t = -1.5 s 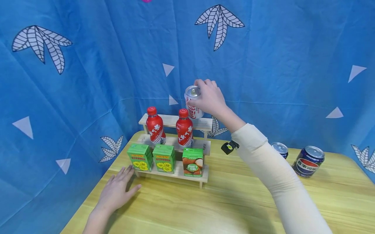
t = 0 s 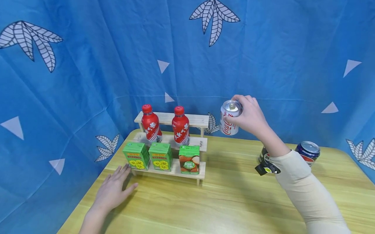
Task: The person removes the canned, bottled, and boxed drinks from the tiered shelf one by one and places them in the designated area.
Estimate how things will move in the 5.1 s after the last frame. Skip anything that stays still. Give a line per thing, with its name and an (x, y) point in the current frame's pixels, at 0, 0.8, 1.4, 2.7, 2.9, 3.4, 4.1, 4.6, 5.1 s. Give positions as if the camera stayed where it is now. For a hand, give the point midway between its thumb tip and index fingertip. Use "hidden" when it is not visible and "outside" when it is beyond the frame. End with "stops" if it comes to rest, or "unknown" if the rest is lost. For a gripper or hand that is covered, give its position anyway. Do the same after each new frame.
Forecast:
silver Diet Coca-Cola can: (230, 118) (239, 137) (240, 146) (242, 149) stops
right hand: (230, 110) (239, 129) (241, 138) (242, 142) (242, 141) (243, 140) (244, 139) (243, 134) (234, 133)

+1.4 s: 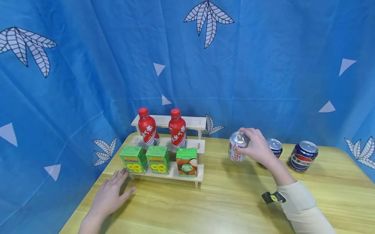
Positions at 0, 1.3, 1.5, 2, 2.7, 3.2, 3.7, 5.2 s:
right hand: (238, 139) (240, 143) (240, 142) (241, 141) (241, 140) (241, 135) (231, 134) (184, 126)

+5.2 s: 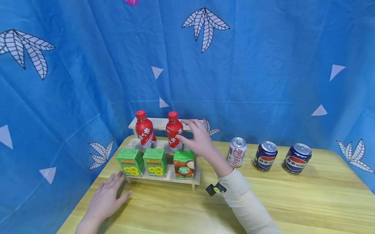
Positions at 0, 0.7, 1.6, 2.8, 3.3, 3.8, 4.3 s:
red drink bottle with red cap: (175, 131) (175, 131) (177, 132) (195, 134) (206, 136) (221, 141) (243, 146)
right hand: (181, 128) (175, 128) (177, 127) (194, 130) (206, 133) (221, 138) (244, 144)

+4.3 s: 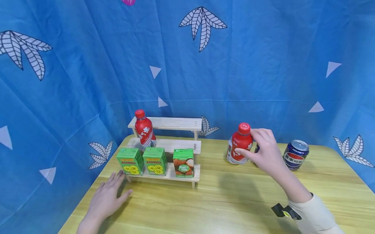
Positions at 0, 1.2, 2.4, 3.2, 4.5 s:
red drink bottle with red cap: (241, 144) (282, 157) (289, 162) (290, 166) (290, 166)
right hand: (242, 142) (283, 154) (289, 159) (292, 163) (304, 157)

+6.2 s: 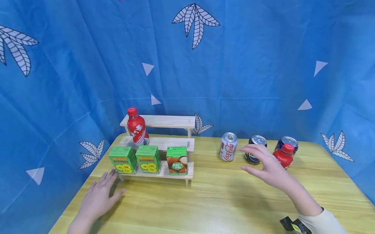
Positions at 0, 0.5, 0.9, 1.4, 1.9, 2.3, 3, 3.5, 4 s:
right hand: (243, 159) (223, 154) (208, 151) (189, 147) (173, 143) (162, 136) (144, 128) (140, 124) (137, 122)

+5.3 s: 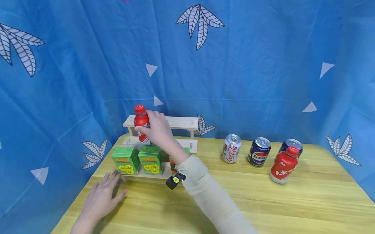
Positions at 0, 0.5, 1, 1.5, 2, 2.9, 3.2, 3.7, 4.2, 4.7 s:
red drink bottle with red cap: (143, 124) (151, 122) (161, 125) (170, 126) (178, 129) (194, 132) (199, 134) (208, 140) (219, 147) (232, 154)
right hand: (143, 121) (152, 118) (161, 121) (170, 121) (178, 123) (193, 126) (198, 129) (208, 135) (218, 143) (231, 149)

